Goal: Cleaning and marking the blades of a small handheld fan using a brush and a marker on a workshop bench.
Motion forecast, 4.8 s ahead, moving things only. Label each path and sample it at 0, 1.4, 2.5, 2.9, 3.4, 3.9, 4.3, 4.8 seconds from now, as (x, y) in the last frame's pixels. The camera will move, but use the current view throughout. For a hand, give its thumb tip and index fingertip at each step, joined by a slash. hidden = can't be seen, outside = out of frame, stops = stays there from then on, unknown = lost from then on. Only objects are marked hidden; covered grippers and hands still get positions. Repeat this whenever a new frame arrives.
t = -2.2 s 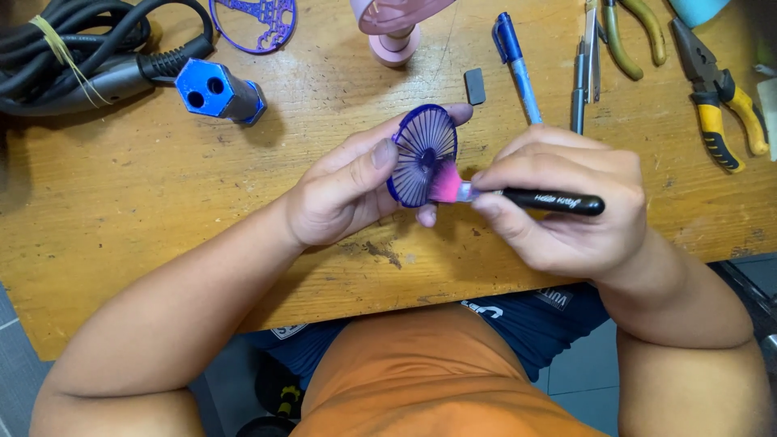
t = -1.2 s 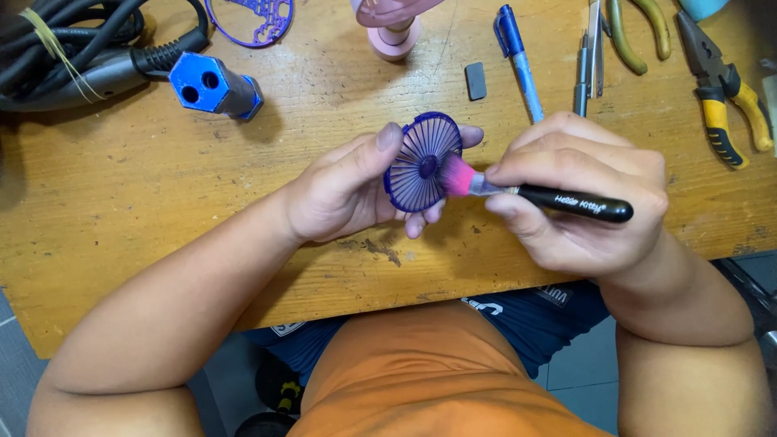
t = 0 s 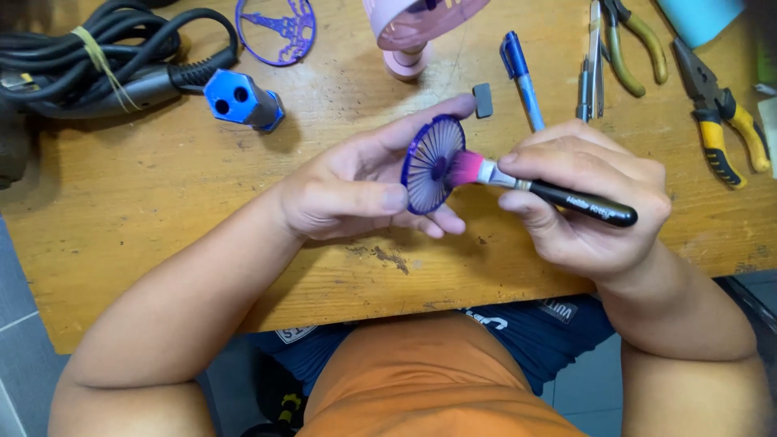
purple spoked fan grille: (433, 164) (442, 173) (435, 175) (430, 180) (424, 183) (427, 181) (429, 177) (436, 172)
pink-bristled makeup brush: (541, 191) (545, 199) (547, 202) (533, 218) (530, 213) (528, 213) (521, 212) (535, 202)
left hand: (397, 205)/(459, 108) (407, 185)/(470, 126) (402, 170)/(472, 144) (405, 152)/(473, 165) (401, 140)/(472, 179) (407, 143)/(464, 188) (412, 144)/(471, 154) (401, 195)/(460, 120)
right hand: (505, 200)/(504, 165) (500, 206)/(499, 175) (506, 205)/(506, 173) (491, 219)/(488, 200) (489, 223)/(489, 194) (486, 223)/(485, 188) (478, 222)/(479, 193) (486, 207)/(490, 186)

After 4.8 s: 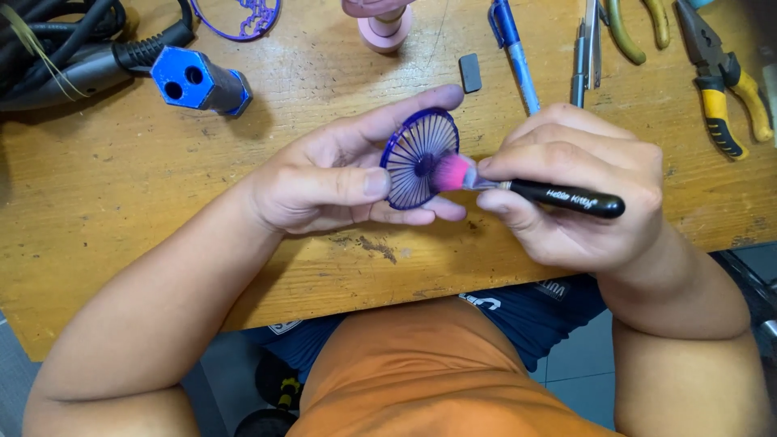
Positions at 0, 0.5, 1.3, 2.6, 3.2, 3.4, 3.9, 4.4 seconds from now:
pink-bristled makeup brush: (528, 189) (528, 181) (532, 165) (530, 180) (534, 181) (522, 180) stops
left hand: (380, 187)/(445, 97) (375, 146)/(450, 106) (390, 142)/(456, 107) (389, 173)/(436, 72) (388, 141)/(451, 95) (374, 131)/(454, 103) (380, 122)/(461, 117) (385, 123)/(460, 121)
right hand: (475, 196)/(479, 171) (483, 190)/(482, 159) (483, 174)/(483, 149) (482, 179)/(481, 174) (489, 182)/(485, 176) (475, 183)/(477, 175) (479, 187)/(478, 159) (477, 183)/(477, 155)

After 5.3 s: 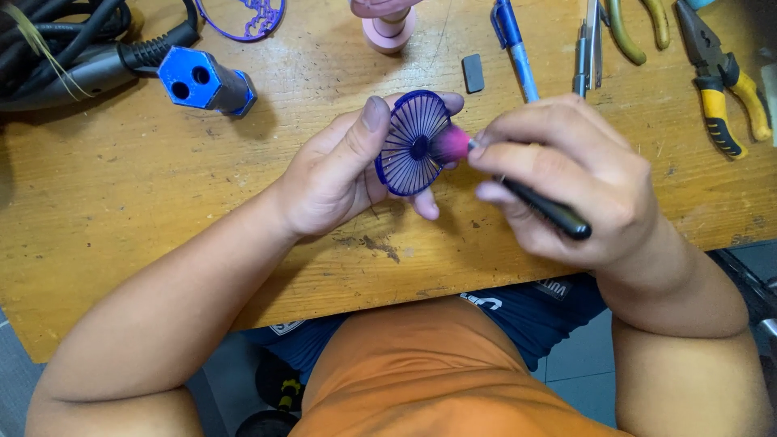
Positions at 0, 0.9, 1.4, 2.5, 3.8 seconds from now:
purple spoked fan grille: (414, 143) (432, 153) (431, 153) (433, 161) (434, 137)
pink-bristled makeup brush: (512, 185) (533, 173) (540, 175) (540, 171) (546, 198)
left hand: (375, 110)/(454, 107) (402, 151)/(454, 99) (400, 145)/(456, 109) (411, 156)/(466, 118) (434, 191)/(446, 95)
right hand: (479, 194)/(472, 158) (498, 176)/(487, 144) (506, 182)/(496, 147) (507, 174)/(497, 140) (500, 218)/(482, 184)

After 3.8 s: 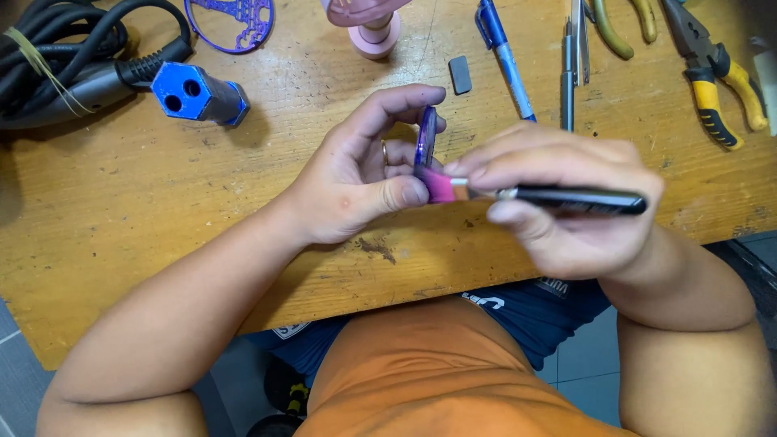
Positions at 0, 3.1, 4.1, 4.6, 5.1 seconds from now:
purple spoked fan grille: (426, 140) (427, 176) stops
pink-bristled makeup brush: (532, 195) (486, 154) stops
translucent plastic pitcher: hidden hidden hidden outside (540, 414)
left hand: (425, 192)/(435, 98) (351, 303)/(342, 302) (349, 281)/(359, 260) (349, 277)/(359, 258) (355, 279)/(365, 261)

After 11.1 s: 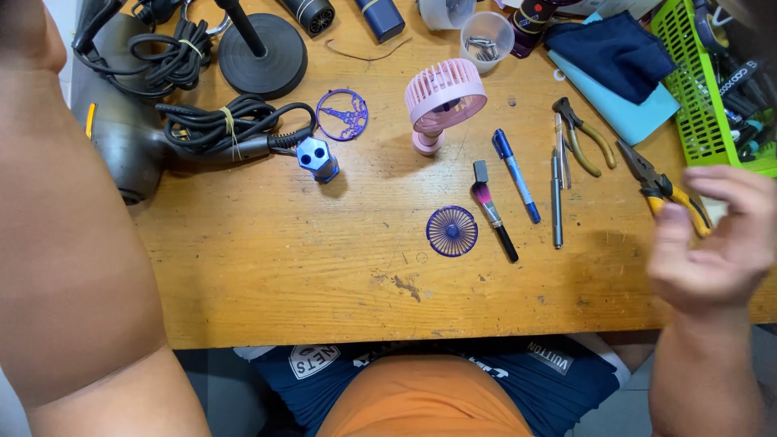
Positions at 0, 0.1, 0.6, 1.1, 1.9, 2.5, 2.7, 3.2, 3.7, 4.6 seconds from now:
purple spoked fan grille: (452, 231) (452, 231) (452, 231) (452, 231) (452, 201) (451, 198) (451, 210) stops
pink-bristled makeup brush: (495, 222) (495, 222) (495, 222) (495, 222) (506, 197) (494, 216) (486, 226) (493, 214) stops
pink handheld fan: (442, 106) (442, 106) (442, 106) (442, 106) (442, 106) (442, 106) (442, 106) (446, 112) (446, 125) (459, 131)
right hand: (636, 200)/(658, 185) (550, 203)/(558, 180) (495, 183)/(498, 168) (524, 184)/(501, 166) (498, 212)/(491, 191) (481, 219)/(471, 211) (470, 232)/(462, 219) (495, 195)/(489, 170) (498, 183)/(501, 161) (527, 160)/(534, 136)

